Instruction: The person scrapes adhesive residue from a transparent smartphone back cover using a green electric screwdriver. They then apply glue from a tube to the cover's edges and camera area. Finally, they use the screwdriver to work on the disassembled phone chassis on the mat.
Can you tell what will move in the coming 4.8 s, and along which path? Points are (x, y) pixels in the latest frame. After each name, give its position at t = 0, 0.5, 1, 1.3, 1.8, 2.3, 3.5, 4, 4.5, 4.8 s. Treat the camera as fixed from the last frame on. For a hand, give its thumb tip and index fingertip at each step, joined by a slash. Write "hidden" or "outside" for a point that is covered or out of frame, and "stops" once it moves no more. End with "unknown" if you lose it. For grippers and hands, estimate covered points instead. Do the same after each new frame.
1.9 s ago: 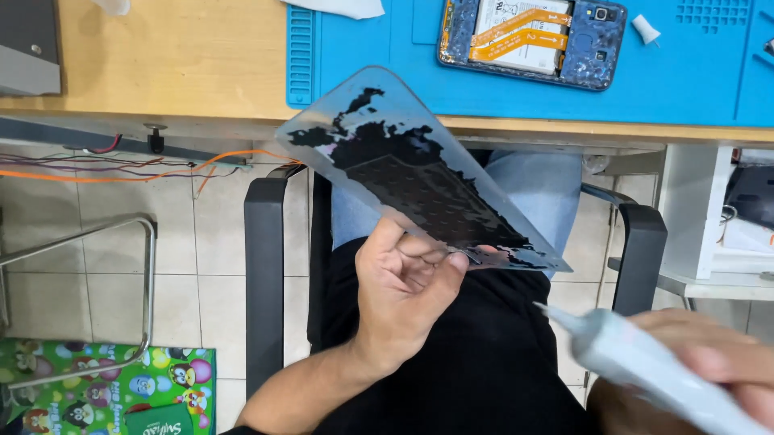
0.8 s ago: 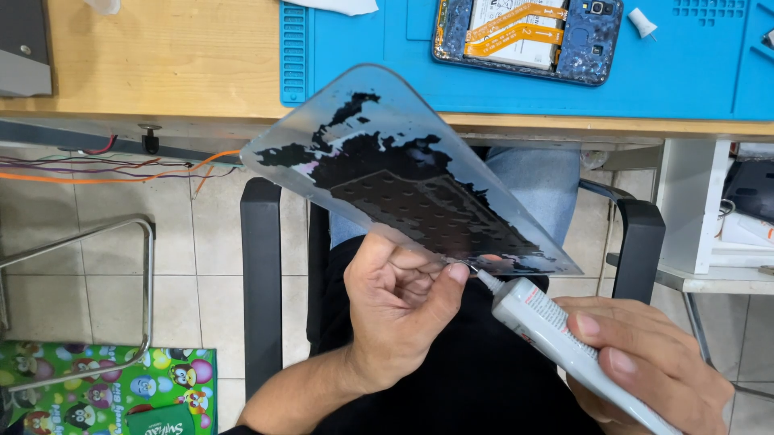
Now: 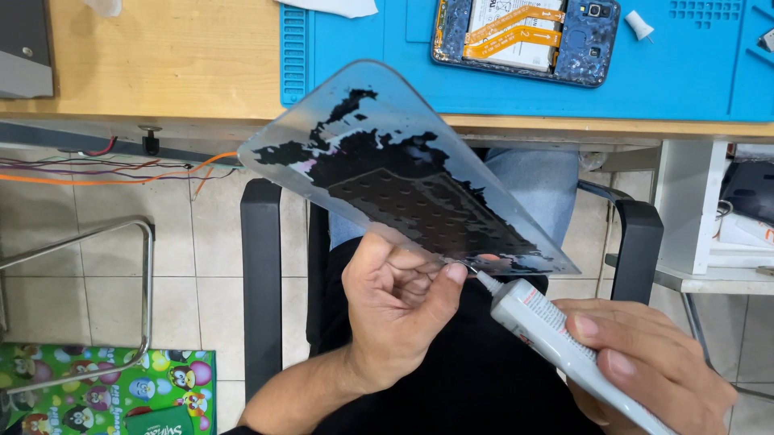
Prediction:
transparent phone back cover with black patches: (403, 186) (386, 180) (359, 223) (355, 247) (357, 249) (355, 249) (361, 245) (361, 241) (410, 205) (453, 205)
B-7000 glue tube: (573, 353) (728, 336) (589, 363) (572, 357) (583, 353) (592, 349) (588, 351) (582, 351) (755, 255) (642, 198)
left hand: (459, 269)/(427, 265) (453, 246)/(431, 203) (446, 254)/(452, 247) (441, 262)/(412, 246) (449, 270)/(417, 256) (450, 271)/(419, 255) (455, 268)/(439, 242) (453, 266)/(431, 239) (476, 261)/(476, 271) (512, 278)/(480, 249)
right hand: (568, 367)/(604, 344) (711, 306)/outside (620, 410)/(652, 389) (619, 418)/(628, 371) (619, 400)/(634, 364) (632, 399)/(643, 354) (598, 374)/(642, 361) (605, 384)/(634, 358) outside (716, 243)/(689, 165)

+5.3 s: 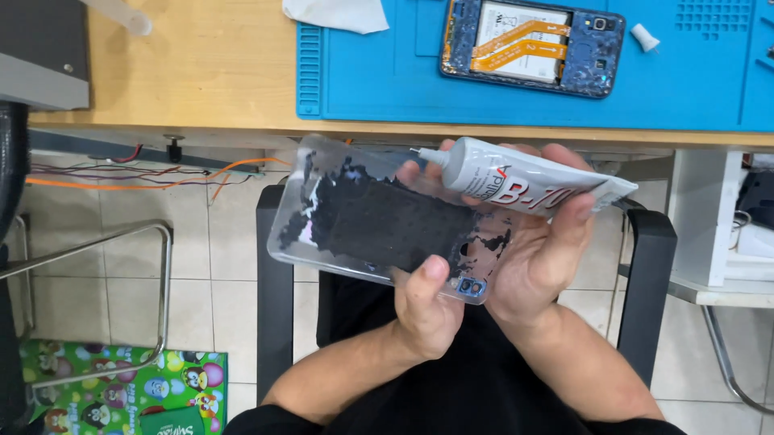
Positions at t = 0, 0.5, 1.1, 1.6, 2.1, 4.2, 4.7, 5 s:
transparent phone back cover with black patches: (389, 222) (262, 244) (253, 262) (250, 266) (249, 268) (285, 222) (245, 52) (269, 1)
B-7000 glue tube: (532, 184) (527, 376) (472, 389) (465, 393) (470, 393) hidden hidden hidden
left hand: (435, 258)/(438, 206) (273, 321)/(278, 166) (278, 343)/(285, 181) (286, 343)/(288, 182) (291, 341)/(288, 184) (265, 276)/(298, 155) (232, 58)/(282, 37) outside/(227, 10)
right hand: (590, 202)/(552, 156) (600, 386)/(557, 357) (528, 418)/(501, 374) (506, 406)/(491, 386) (508, 398)/(490, 388) unknown

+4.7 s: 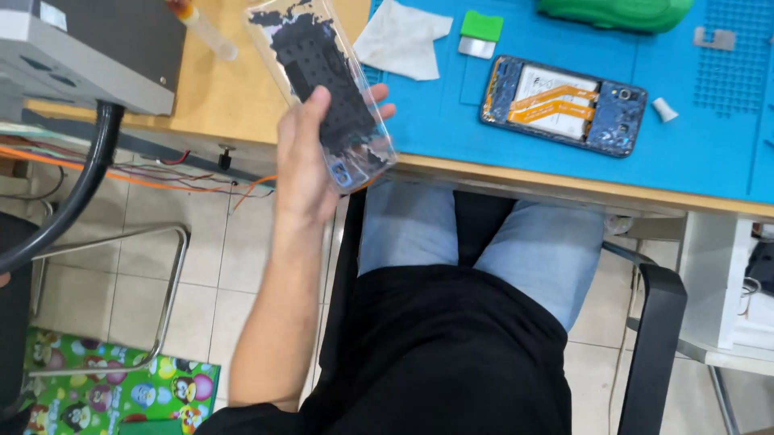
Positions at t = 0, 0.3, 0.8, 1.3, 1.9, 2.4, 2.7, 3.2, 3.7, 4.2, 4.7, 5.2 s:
transparent phone back cover with black patches: (323, 87) (345, 46) (354, 57) stops
B-7000 glue tube: hidden hidden hidden outside (763, 374) (768, 374) (765, 373) outside outside outside stops
small white glue cap: (664, 110) (664, 110) (645, 177) (613, 287) (621, 333) (621, 329) (620, 328) (615, 317) (648, 335) (637, 340) (642, 347) (640, 347)
left hand: (323, 92)/(358, 80) (335, 25)/(310, 52) (682, 113)/(682, 120) (636, 295)/(653, 270) (652, 353)/(654, 331) (648, 346)/(654, 326) (653, 347)/(657, 324) (635, 338)/(638, 314) (658, 333)/(675, 322) (660, 355)/(664, 327) (657, 356)/(670, 332) (656, 354)/(668, 332)

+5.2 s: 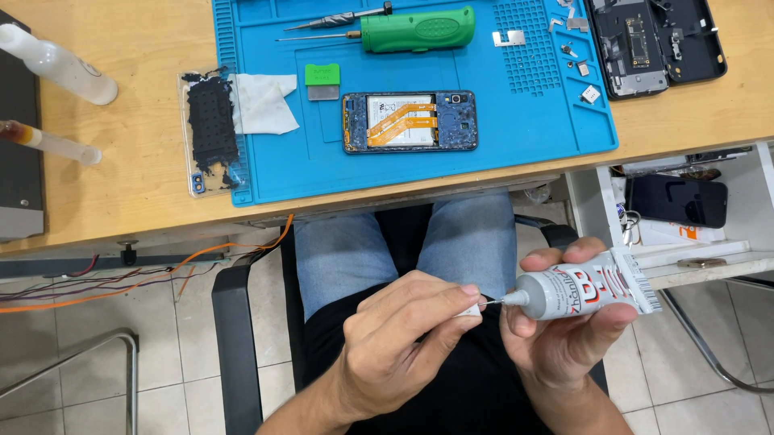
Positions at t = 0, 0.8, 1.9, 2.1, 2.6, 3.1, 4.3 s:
B-7000 glue tube: (585, 288) (558, 273) (537, 293) (518, 284) (664, 229) (662, 228) (633, 225)
small white glue cap: (470, 312) (481, 288) (448, 302) (443, 305) hidden hidden hidden
white wiping cloth: (264, 103) (264, 103) (264, 103) (264, 103) (264, 103) (248, 101) (231, 62)
left hand: (476, 314)/(470, 294) (481, 300)/(479, 281) (457, 313)/(457, 297) (439, 309)/(444, 309) (264, 153)/(202, 109) (230, 125)/(169, 75) (377, 51)/outside
right hand: (626, 310)/(571, 259) (574, 297)/(538, 254) (534, 317)/(522, 269) (521, 299)/(501, 265) (612, 238)/(634, 206) (639, 242)/(650, 226) (647, 199)/(662, 165)

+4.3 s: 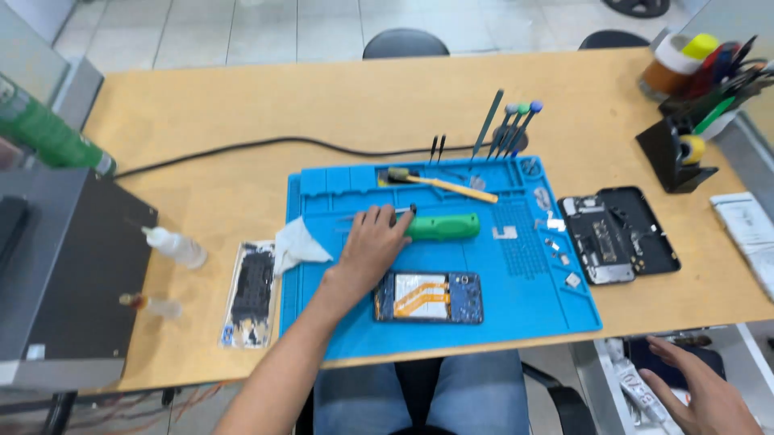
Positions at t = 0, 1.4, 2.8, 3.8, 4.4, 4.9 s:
green electric screwdriver: (438, 226) (398, 412) (389, 414) (392, 427) stops
left hand: (405, 242)/(409, 212) (384, 348)/(385, 323) (366, 349)/(383, 330) (370, 357)/(386, 337) stops
right hand: (637, 374)/(645, 341) (397, 376)/(374, 385) (383, 378)/(372, 397) (387, 389)/(372, 405) (388, 392)/(373, 407) (386, 396)/(374, 411)

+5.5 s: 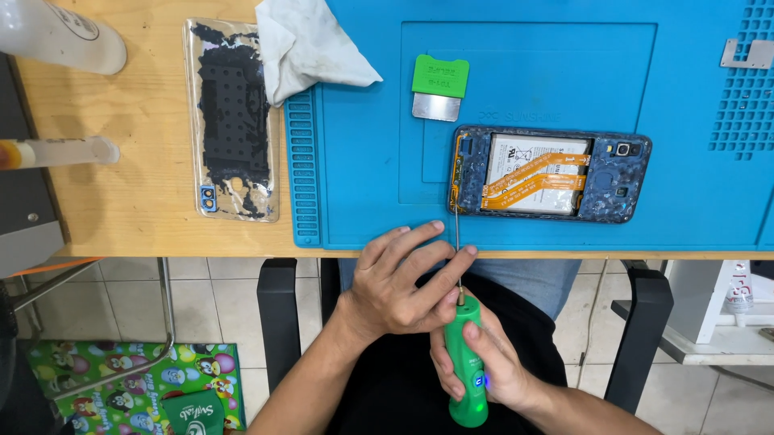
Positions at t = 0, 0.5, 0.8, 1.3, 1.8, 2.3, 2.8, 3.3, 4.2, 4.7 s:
green electric screwdriver: (466, 358) (468, 362) (465, 362) (467, 363) (477, 369) (495, 347) (524, 298) (515, 338) (534, 327) (524, 322)
blue phone chassis with orange cables: (549, 174) (549, 174) (549, 174) (549, 174) (549, 174) (549, 174) (537, 181) (540, 192) (547, 201) (545, 201)
left hand: (452, 290)/(473, 250) (452, 297)/(473, 256) (449, 297)/(473, 259) (452, 302)/(474, 261) (457, 306)/(477, 270) (472, 284)/(482, 262) (442, 233)/(451, 173) (458, 252)/(475, 184) (472, 272)/(480, 194) (471, 273)/(478, 194)
right hand: (466, 325)/(437, 316) (467, 328)/(437, 323) (464, 326)/(435, 323) (469, 331)/(437, 321) (480, 334)/(443, 329) (485, 325)/(456, 313) (498, 307)/(503, 281) (493, 355)/(504, 305) (507, 337)/(525, 302) (498, 331)/(515, 299)

